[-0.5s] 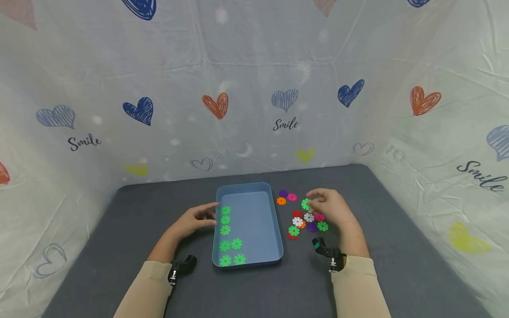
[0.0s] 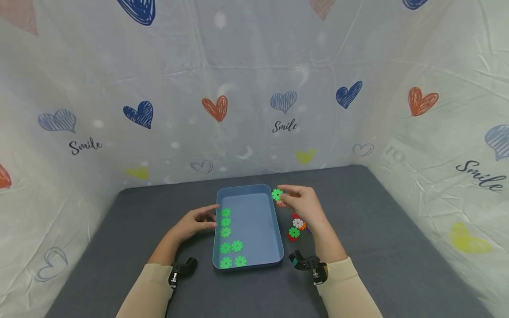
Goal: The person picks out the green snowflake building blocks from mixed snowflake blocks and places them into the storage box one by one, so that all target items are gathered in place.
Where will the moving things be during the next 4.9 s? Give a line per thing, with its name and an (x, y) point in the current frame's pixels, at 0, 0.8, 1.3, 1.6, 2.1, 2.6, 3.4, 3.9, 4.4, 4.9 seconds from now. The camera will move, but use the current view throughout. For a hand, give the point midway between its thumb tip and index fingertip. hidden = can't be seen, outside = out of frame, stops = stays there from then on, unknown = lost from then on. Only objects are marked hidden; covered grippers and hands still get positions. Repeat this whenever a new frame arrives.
green snowflake block: (277, 194) (242, 220) (239, 230) (236, 232) stops
green snowflake block: (322, 227) (322, 227) (322, 227) (322, 227) (322, 227) (322, 227) (322, 227) (319, 219) (312, 199) (266, 199)
right hand: (278, 192) (240, 220) (236, 231) (236, 229) (247, 213) (283, 201) (321, 230) (319, 224) (307, 199) (262, 199)

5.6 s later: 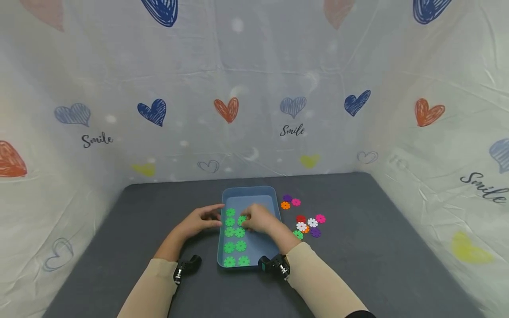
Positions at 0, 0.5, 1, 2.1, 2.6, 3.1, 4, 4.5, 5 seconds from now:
green snowflake block: (298, 234) (298, 234) (298, 234) (303, 238) (303, 240) (302, 237) (252, 203) (244, 211) (241, 213)
right hand: (239, 220) (241, 218) (280, 220) (296, 242) (299, 245) (300, 240) (248, 204) (241, 210) (246, 207)

